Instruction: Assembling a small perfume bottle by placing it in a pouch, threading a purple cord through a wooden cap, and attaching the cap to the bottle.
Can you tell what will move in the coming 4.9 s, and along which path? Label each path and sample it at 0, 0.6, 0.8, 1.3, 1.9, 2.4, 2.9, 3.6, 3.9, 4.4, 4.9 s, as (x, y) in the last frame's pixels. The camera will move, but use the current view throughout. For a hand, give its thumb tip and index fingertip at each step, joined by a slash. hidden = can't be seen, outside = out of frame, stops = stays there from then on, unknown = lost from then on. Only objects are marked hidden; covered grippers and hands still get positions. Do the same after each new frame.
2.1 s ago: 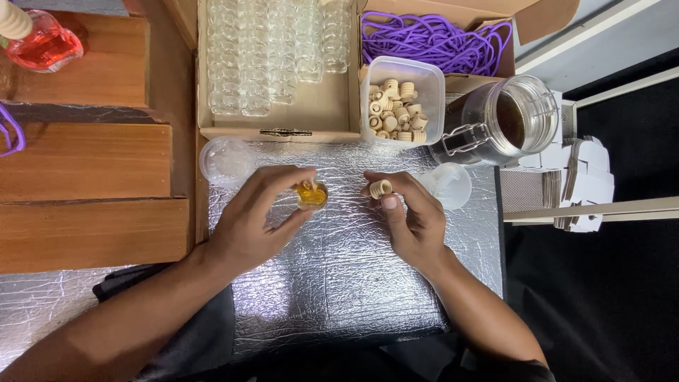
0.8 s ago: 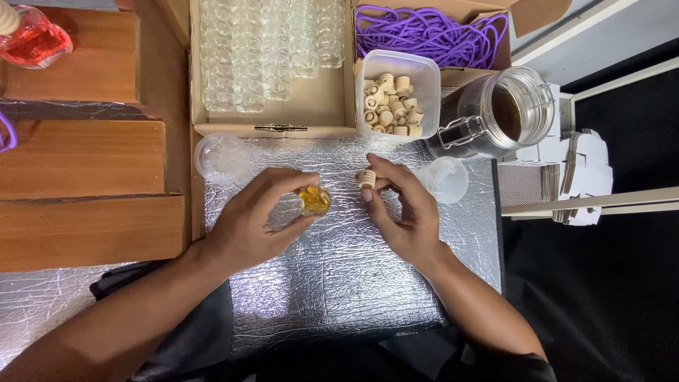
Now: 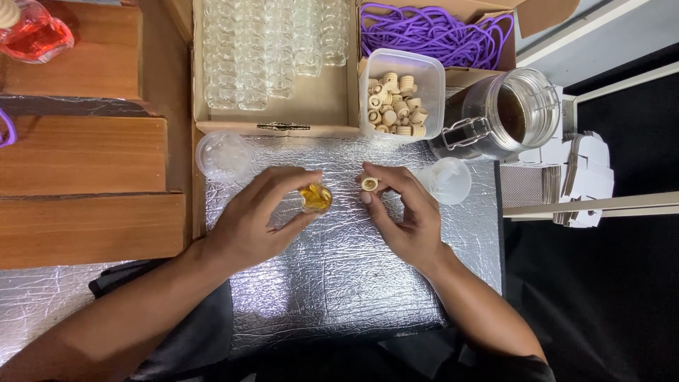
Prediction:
small glass bottle of amber perfume: (315, 197) (323, 208) (315, 193) (323, 210) (321, 204) (321, 207) (311, 191) (322, 207) (323, 212) (323, 210) (313, 194)
ribbed wooden cap: (370, 184) (369, 183) (371, 184) (361, 192) (368, 185) (361, 181) (364, 184) (359, 178) (358, 188) (349, 181) (342, 187)
left hand: (311, 214)/(318, 176) (315, 222)/(327, 189) (311, 212)/(317, 171) (318, 225)/(328, 191) (315, 220)/(323, 184) (315, 222)/(325, 187) (310, 211)/(310, 166) (318, 221)/(324, 187) (320, 229)/(328, 195) (316, 223)/(330, 191) (309, 210)/(314, 172)
right hand: (368, 191)/(369, 164) (366, 191)/(366, 161) (362, 192)/(366, 163) (357, 199)/(370, 183) (362, 194)/(373, 179) (359, 194)/(365, 170) (364, 193)/(368, 169) (360, 192)/(364, 176) (353, 192)/(352, 173) (351, 192)/(348, 171) (343, 199)/(340, 179)

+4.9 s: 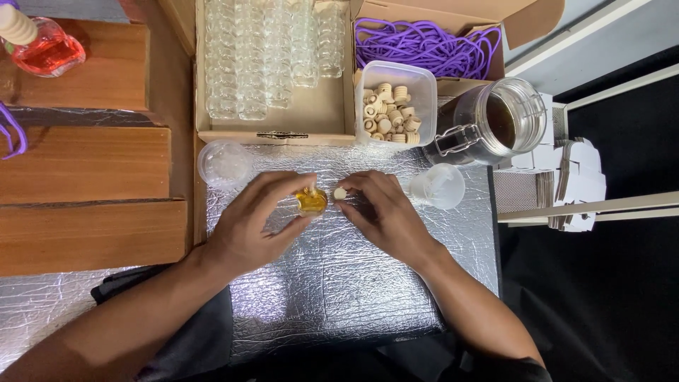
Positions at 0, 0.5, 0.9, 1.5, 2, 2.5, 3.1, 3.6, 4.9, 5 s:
small glass bottle of amber perfume: (311, 199) (317, 208) (324, 222) (316, 212) (315, 210) (308, 200) (312, 206) (318, 213) (315, 202) (322, 217)
purple cord: hidden hidden hidden hidden hidden hidden (410, 31) (373, 134) (352, 236) (351, 235)
left hand: (307, 215)/(312, 178) (313, 223)/(320, 188) (318, 237)/(331, 206) (309, 230)/(318, 194) (312, 227)/(317, 189) (306, 219)/(304, 175) (312, 227)/(312, 185) (312, 229)/(321, 193) (308, 225)/(314, 184) (317, 238)/(326, 199)
right hand: (340, 205)/(337, 185) (354, 191)/(352, 178) (362, 192)/(355, 185) (420, 61)/(415, 53) (390, 72)/(388, 64) (390, 77)/(385, 68) (393, 28)/(396, 22) (365, 175)/(362, 164) (351, 214)/(360, 219) (351, 212)/(361, 216)

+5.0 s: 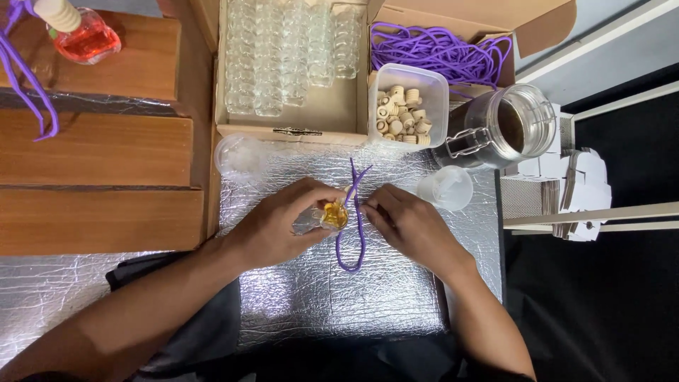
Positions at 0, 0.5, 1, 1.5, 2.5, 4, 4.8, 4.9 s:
small glass bottle of amber perfume: (334, 214) (327, 202) (326, 198) (333, 221) (338, 218) (335, 177) stops
ribbed wooden cap: (349, 192) (349, 192) (349, 192) (349, 192) hidden (354, 193) (336, 207) (338, 205)
purple cord: (361, 233) (361, 241) (361, 241) (361, 241) (361, 241) (356, 259) stops
left hand: (328, 234)/(339, 197) (321, 221)/(329, 185) (320, 221)/(323, 182) (327, 239)/(338, 207) (329, 233)/(349, 203) (333, 230)/(336, 225) (332, 227)/(338, 207) (328, 224)/(343, 200)
right hand: (362, 211)/(371, 216) (360, 212)/(368, 219) (359, 211)/(367, 218) (359, 213)/(368, 218) (348, 212)/(347, 203) (352, 207)/(353, 190) (339, 235)/(341, 221) (340, 237)/(344, 222)

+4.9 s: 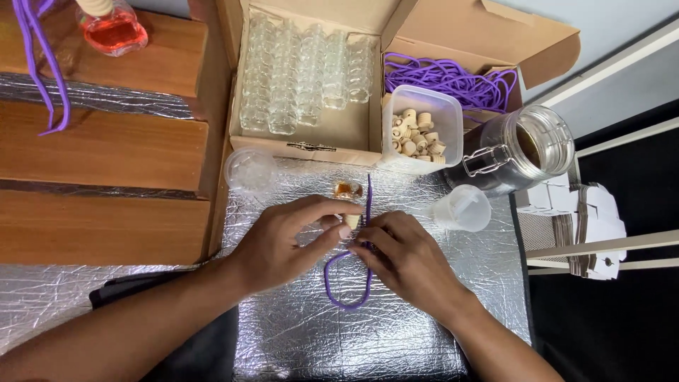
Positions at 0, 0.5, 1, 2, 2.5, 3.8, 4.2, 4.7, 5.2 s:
ribbed wooden cap: (351, 220) (342, 209) (345, 216) (351, 230) (354, 234) (353, 235) (356, 227) (357, 234) (360, 234)
purple cord: (367, 289) (371, 302) (376, 298) (376, 300) stops
left hand: (344, 235)/(359, 211) (331, 212)/(355, 199) (342, 225)/(354, 205) (350, 244)/(354, 223) (354, 247)/(357, 226) (348, 245)/(357, 229) (341, 229)/(347, 222) (342, 234)/(346, 233) (341, 233)/(341, 230)
right hand: (353, 256)/(357, 240) (376, 237)/(364, 224) (384, 227)/(374, 220) (368, 236)/(368, 231) (363, 234)/(360, 221) (365, 233)/(363, 216) (367, 233)/(368, 216) (352, 247)/(354, 221) (356, 239)/(357, 220)

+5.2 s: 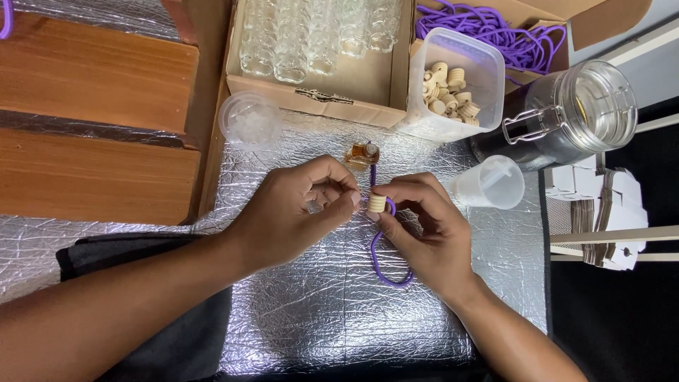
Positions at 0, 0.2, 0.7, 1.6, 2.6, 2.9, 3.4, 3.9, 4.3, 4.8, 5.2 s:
ribbed wooden cap: (377, 203) (378, 201) (379, 202) (390, 193) (398, 189) (401, 187) (404, 184) stops
purple cord: (395, 283) (396, 281) (399, 280) (407, 202) (417, 204) (420, 202) stops
left hand: (356, 199)/(354, 196) (354, 195)/(351, 192) (356, 194)/(369, 193) (358, 205)/(382, 178) (354, 220)/(386, 180) (354, 229)/(389, 179) (353, 244)/(392, 177) (355, 255)/(397, 173) (355, 262)/(397, 173) (353, 271)/(399, 173) (348, 276)/(398, 171)
right hand: (372, 209)/(375, 186) (373, 210)/(379, 184) (374, 208)/(380, 184) (386, 199)/(394, 175) (393, 195)/(404, 173) (397, 194)/(408, 172) (399, 192)/(412, 172) (403, 196)/(411, 174) stops

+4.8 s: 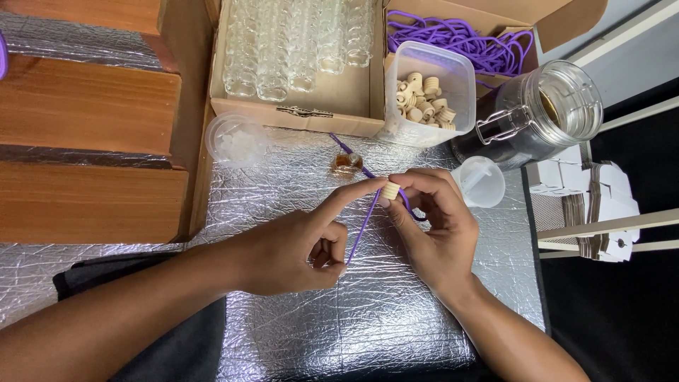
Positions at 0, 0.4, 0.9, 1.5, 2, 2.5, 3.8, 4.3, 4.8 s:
ribbed wooden cap: (390, 191) (391, 190) (392, 190) (392, 192) (395, 191) (384, 207) (388, 199) stops
purple cord: (407, 204) (407, 203) (407, 201) (407, 201) (408, 202) (399, 217) (403, 204) (405, 202) (407, 200)
left hand: (343, 278)/(381, 180) (340, 283)/(381, 178) (337, 287)/(378, 181) (333, 299)/(380, 181) (349, 294)/(382, 183) (355, 229)/(373, 206) (353, 246)/(379, 193) (352, 252)/(381, 193) (351, 257)/(383, 189)
right hand: (387, 202)/(396, 180) (389, 202)/(395, 180) (390, 201)/(396, 179) (390, 203)/(396, 180) (388, 204)/(399, 182) (380, 219)/(386, 193) (383, 210)/(392, 187) (386, 209)/(395, 186) (388, 208)/(397, 184)

